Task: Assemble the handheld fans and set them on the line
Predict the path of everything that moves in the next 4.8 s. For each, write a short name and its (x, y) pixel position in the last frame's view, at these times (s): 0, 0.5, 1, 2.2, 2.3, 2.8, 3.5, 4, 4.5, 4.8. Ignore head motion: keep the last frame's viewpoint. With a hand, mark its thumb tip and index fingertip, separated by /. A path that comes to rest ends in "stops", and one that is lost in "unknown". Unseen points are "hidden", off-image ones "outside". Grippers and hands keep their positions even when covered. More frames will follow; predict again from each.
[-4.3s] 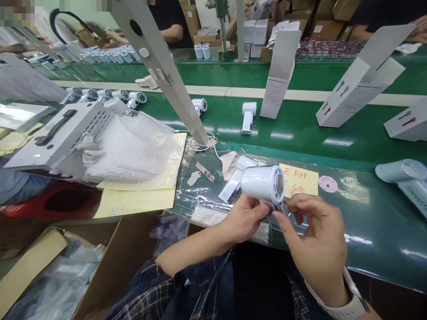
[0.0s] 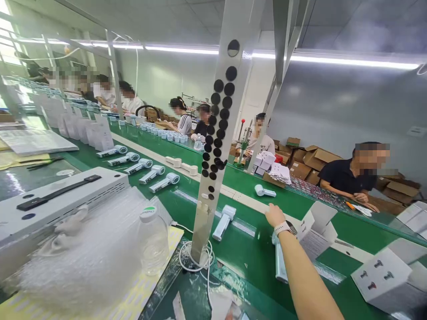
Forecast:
light blue handheld fan: (281, 253) (259, 287) hidden hidden hidden outside outside outside outside outside
right hand: (264, 213)/(268, 210) (260, 314)/(263, 262) outside unknown

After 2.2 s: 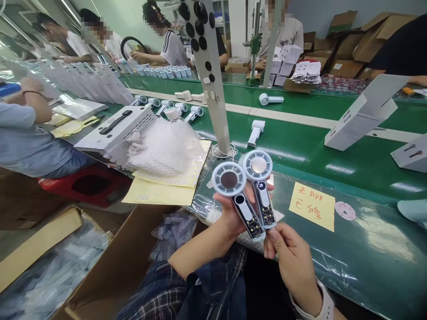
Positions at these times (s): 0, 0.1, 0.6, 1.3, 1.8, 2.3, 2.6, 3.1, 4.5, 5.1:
light blue handheld fan: (238, 197) (242, 202) (273, 222) (280, 203) (276, 205) (269, 202) (269, 204) (270, 204) (243, 212) (250, 217)
light blue handheld fan: (261, 185) (264, 188) (279, 183) (327, 219) (317, 217) (312, 221) (306, 218) (308, 220) (285, 194) (285, 194)
left hand: (217, 196)/(252, 205) (216, 206)/(254, 209) (270, 237)/(279, 216) (293, 228)/(286, 215) (285, 227)/(278, 211) (279, 219)/(273, 206) (275, 221)/(277, 214) (278, 219)/(275, 208) (196, 185)/(202, 185) (221, 190)/(220, 194)
right hand: (268, 226)/(268, 249) (271, 224)/(268, 248) (286, 228)/(285, 201) (317, 234)/(311, 219) (309, 231)/(304, 216) (308, 229)/(297, 221) (304, 227)/(294, 218) (304, 225)/(295, 217) (245, 227)/(238, 219) (252, 233)/(245, 218)

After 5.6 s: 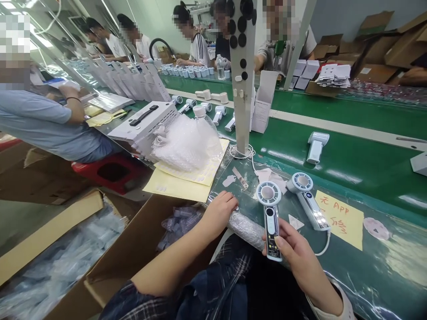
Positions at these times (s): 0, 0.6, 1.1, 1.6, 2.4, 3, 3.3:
light blue handheld fan: (270, 217) (268, 223) (264, 225) (275, 228) (280, 224) (279, 234) (284, 242)
bubble wrap bag: hidden hidden hidden (189, 155) (239, 184) (249, 185) (251, 181)
left hand: (235, 204)/(236, 211) (258, 212)/(268, 213) (229, 191)/(241, 192) (191, 160)/(193, 165) (263, 208)/(268, 204) (265, 217)/(292, 208) (272, 230)/(295, 220)
right hand: (274, 234)/(264, 219) (272, 237)/(261, 222) (269, 238)/(262, 225) (283, 235)/(273, 234) (290, 241)/(285, 225) (278, 231)/(275, 229) (286, 225)/(276, 237)

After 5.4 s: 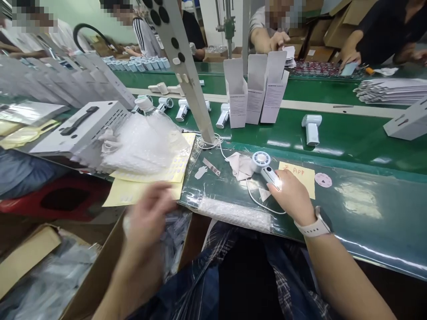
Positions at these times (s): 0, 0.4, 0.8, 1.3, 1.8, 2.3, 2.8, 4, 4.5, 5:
light blue handheld fan: (267, 171) (264, 183) (248, 174) (257, 176) (288, 198) (294, 194) (303, 192) (303, 182) (352, 160) (378, 148)
light blue handheld fan: (312, 128) (312, 128) (316, 128) (291, 146) (256, 172) stops
left hand: (202, 194)/(206, 190) (271, 186)/(268, 183) (252, 180)/(251, 178) (251, 182)/(257, 175) (271, 221)/(277, 190) (269, 208)/(280, 187) (285, 245)/(285, 211) (266, 229)/(266, 205) (280, 215)/(268, 222) (273, 204)/(269, 186)
right hand: (271, 185)/(272, 178) (281, 213)/(277, 199) (310, 143)/(308, 142) (286, 185)/(290, 166) (312, 203)/(301, 177) (309, 182)/(284, 174) (344, 173)/(292, 169) (302, 195)/(296, 176) unknown

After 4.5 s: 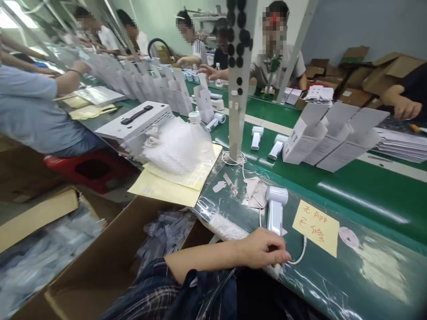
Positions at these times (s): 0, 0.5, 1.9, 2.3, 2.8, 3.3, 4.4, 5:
light blue handheld fan: (391, 225) (421, 216) (406, 248) hidden hidden hidden hidden hidden
light blue handheld fan: (276, 208) (275, 200) (257, 187) (249, 189) (246, 187) (241, 190) (294, 251) (288, 220)
light blue handheld fan: (277, 147) (277, 147) (272, 187) (266, 186) (260, 182) (259, 185) hidden (335, 246)
left hand: (296, 259)/(278, 260) (286, 241)/(284, 220) (250, 180)/(262, 190) (235, 179)/(257, 194) (229, 182)/(255, 196) (223, 182)/(252, 200) (272, 240)/(277, 222) (295, 250)/(288, 230)

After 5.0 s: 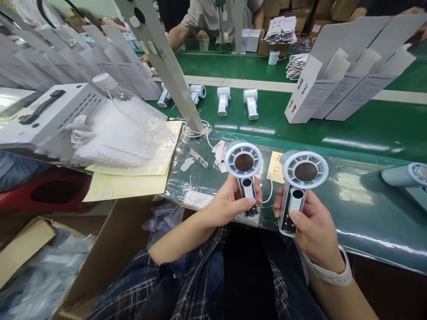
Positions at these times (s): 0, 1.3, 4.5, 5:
light blue handheld fan: (246, 176) (239, 179) (242, 183) (248, 193)
light blue handheld fan: (299, 187) (281, 183) (392, 214) (287, 203)
left hand: (259, 204)/(255, 186) (246, 194)/(247, 186) (256, 209)/(244, 181) (235, 204)/(240, 185)
right hand: (287, 205)/(280, 191) (274, 193)/(267, 188) (379, 210)/(320, 209) (300, 211)/(276, 198)

